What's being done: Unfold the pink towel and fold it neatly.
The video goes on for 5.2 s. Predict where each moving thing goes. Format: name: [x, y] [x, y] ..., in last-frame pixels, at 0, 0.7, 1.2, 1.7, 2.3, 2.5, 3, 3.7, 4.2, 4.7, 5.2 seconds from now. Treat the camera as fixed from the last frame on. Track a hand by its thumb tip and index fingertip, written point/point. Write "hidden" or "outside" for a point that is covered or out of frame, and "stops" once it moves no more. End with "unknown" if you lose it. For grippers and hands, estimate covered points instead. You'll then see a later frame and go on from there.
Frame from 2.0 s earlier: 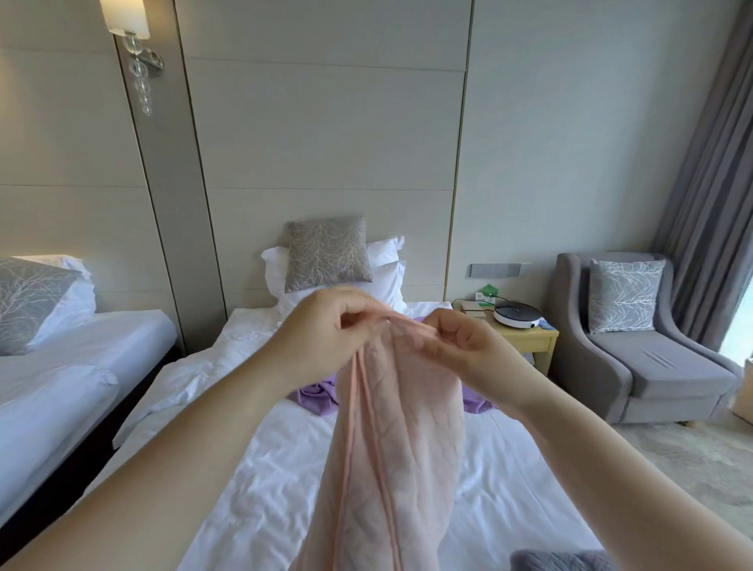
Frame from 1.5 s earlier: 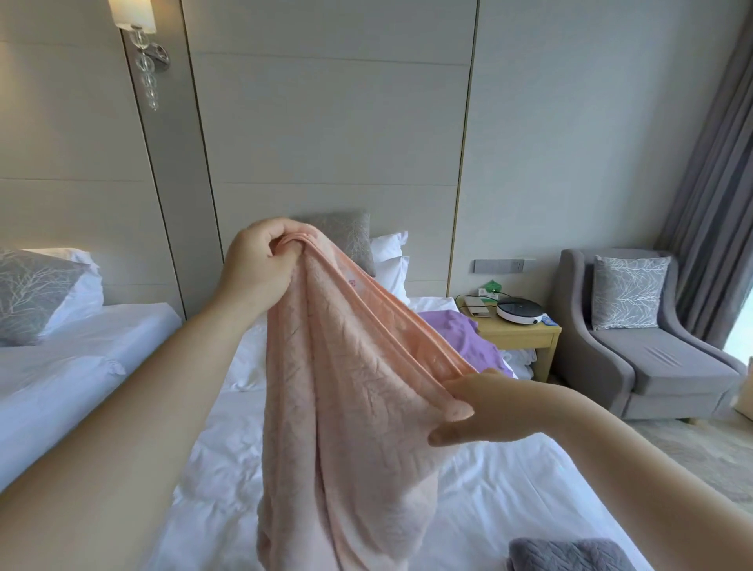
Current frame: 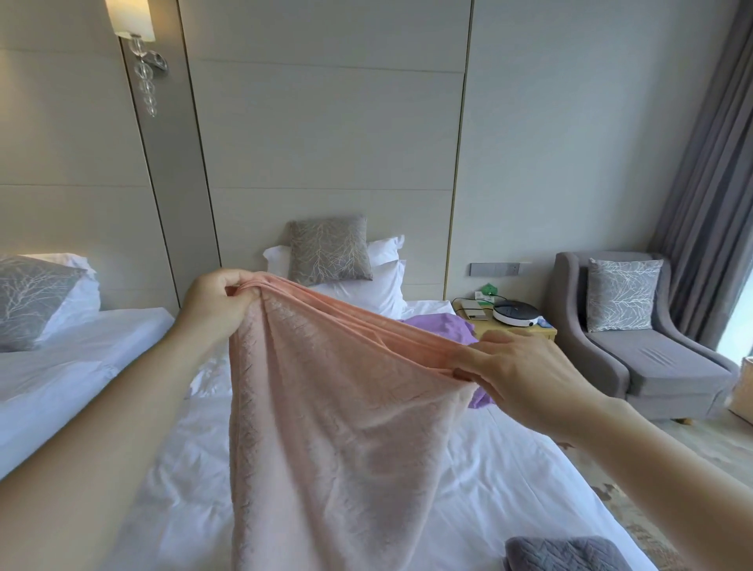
pink towel: [339, 436] [347, 417] [337, 420] [330, 419] [331, 433] [337, 433] [351, 427] [355, 387] [348, 306] [337, 326] [337, 538]
left hand: [254, 287]/[264, 278] [251, 272]/[267, 267] [244, 266]/[256, 260] [235, 265]/[246, 258] [230, 287]/[240, 282] [233, 287]/[242, 282] [234, 281]/[242, 278] [258, 256]/[259, 252] [261, 199]/[260, 194] [266, 303]/[267, 294] outside
right hand: [473, 377]/[435, 361] [475, 378]/[477, 349] [462, 379]/[448, 354] [455, 379]/[447, 371] [449, 369]/[461, 384] [453, 351]/[481, 367] [468, 331]/[475, 315] [455, 259]/[467, 246] [425, 208]/[424, 202] [430, 320]/[430, 311] outside

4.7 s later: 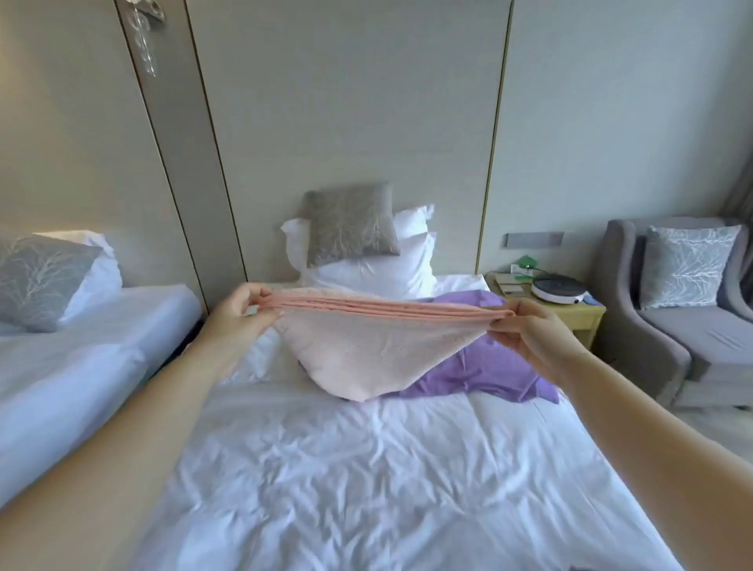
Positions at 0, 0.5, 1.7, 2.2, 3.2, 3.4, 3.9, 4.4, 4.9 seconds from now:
pink towel: [371, 339] outside outside outside outside outside outside outside outside
left hand: [279, 310]/[278, 299] outside outside outside [322, 504]/[302, 504] [332, 480]/[313, 462] [346, 515]/[348, 516] [318, 469]/[314, 472] [331, 474]/[326, 473]
right hand: [492, 329]/[494, 318] outside outside outside [390, 482]/[397, 453] [386, 488]/[387, 477] [411, 517]/[416, 512] [413, 478]/[433, 477] [434, 452]/[421, 450]

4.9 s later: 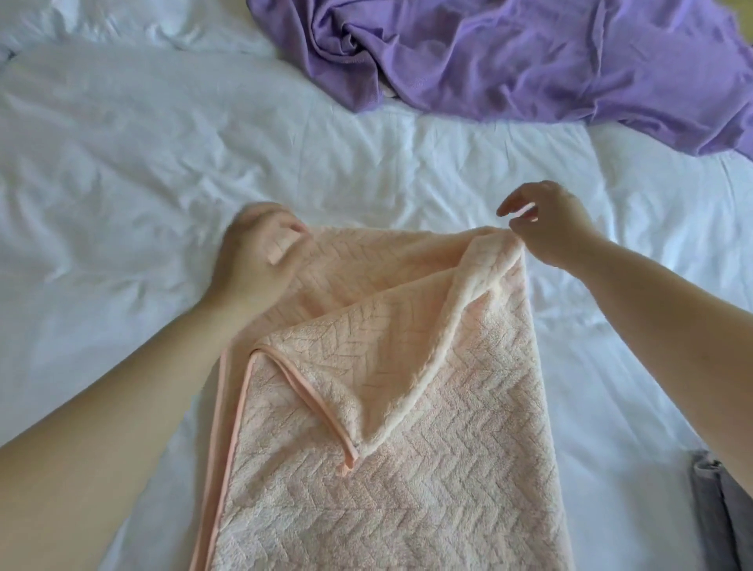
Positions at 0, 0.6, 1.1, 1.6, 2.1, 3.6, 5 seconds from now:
pink towel: [382, 424] [388, 447] [385, 409] [377, 398] [381, 398] [391, 418] outside
left hand: [312, 239]/[304, 234] [352, 467]/[363, 386] [254, 222]/[255, 223] [256, 211]/[252, 214] [280, 225]/[273, 230] [324, 362]/[304, 316] outside
right hand: [524, 219]/[497, 213] [462, 274]/[471, 258] [472, 245]/[480, 236] [468, 232]/[476, 241] [497, 243]/[513, 242] [480, 356]/[506, 315] outside

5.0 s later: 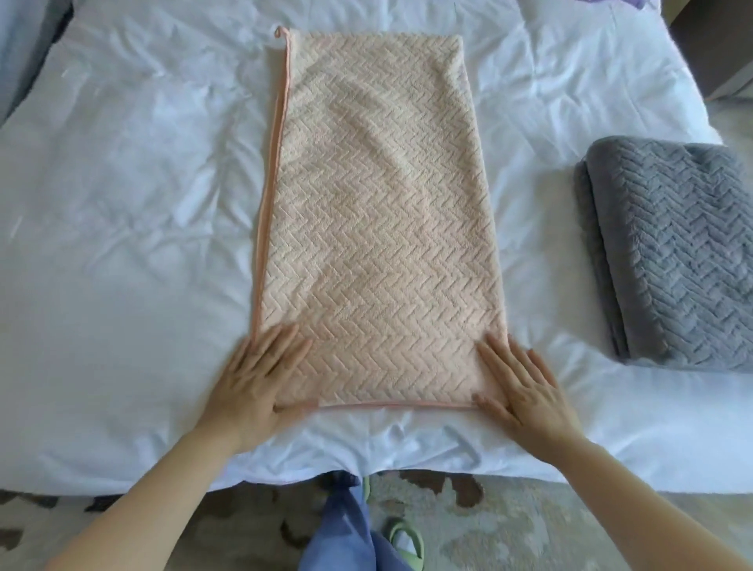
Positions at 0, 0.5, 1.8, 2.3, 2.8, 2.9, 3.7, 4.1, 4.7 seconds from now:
pink towel: [379, 212] [379, 199] [380, 138] [378, 128] [378, 138] [377, 135] [398, 134] [387, 147] [385, 153]
left hand: [313, 402]/[304, 342] [265, 354]/[268, 331] [288, 127]/[274, 131] [339, 181]/[326, 151] [289, 253]/[299, 192] [288, 237]/[290, 188] [282, 41]/[293, 92] [301, 119]/[287, 129] [282, 124]/[279, 118]
right hand: [478, 392]/[481, 340] [510, 344]/[508, 323] [473, 124]/[485, 142] [428, 162]/[437, 140] [468, 242]/[467, 191] [471, 231]/[471, 187] [531, 58]/[503, 95] [476, 122]/[481, 135] [486, 132]/[486, 158]

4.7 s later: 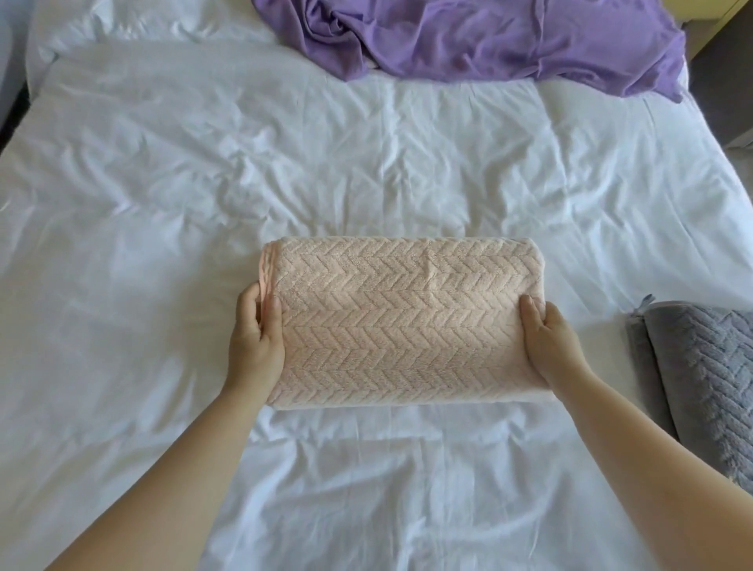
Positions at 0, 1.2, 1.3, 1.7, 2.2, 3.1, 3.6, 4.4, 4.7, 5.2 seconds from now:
pink towel: [402, 321] [390, 335] [388, 331] [395, 324] [436, 322] [689, 428] [683, 430] [686, 399] [683, 408] [690, 414]
left hand: [274, 299]/[270, 282] [375, 294]/[343, 254] [377, 292]/[346, 248] [307, 299]/[278, 316] [337, 274]/[317, 294] outside/[684, 338] outside/[686, 331] outside/[722, 263] [747, 281]/[673, 262] outside
right hand: [526, 293]/[521, 310] [440, 285]/[450, 244] [446, 280]/[455, 240] [504, 280]/[520, 284] [626, 315]/[625, 331] outside outside outside outside outside

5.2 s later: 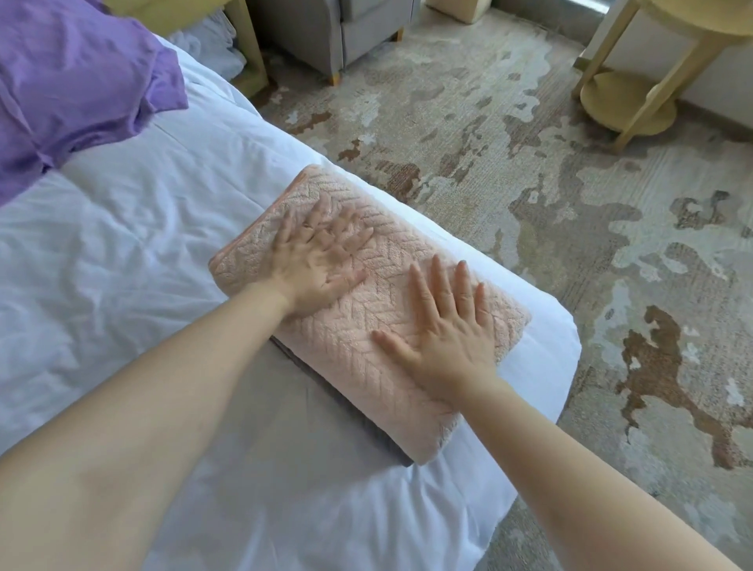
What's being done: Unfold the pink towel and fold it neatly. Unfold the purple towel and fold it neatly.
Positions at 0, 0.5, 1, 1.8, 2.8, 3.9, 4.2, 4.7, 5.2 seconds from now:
pink towel: [371, 308] [349, 275] hidden hidden hidden hidden hidden hidden hidden
purple towel with beige underside: [65, 85] [65, 85] [65, 85] [65, 85] outside hidden hidden hidden hidden
left hand: [362, 271]/[370, 223] [357, 279]/[360, 237] [231, 257]/[226, 223] outside outside unknown
right hand: [379, 328]/[418, 259] [373, 326]/[402, 275] [363, 307]/[378, 267] [89, 310]/[82, 276] [60, 268]/[75, 274] unknown

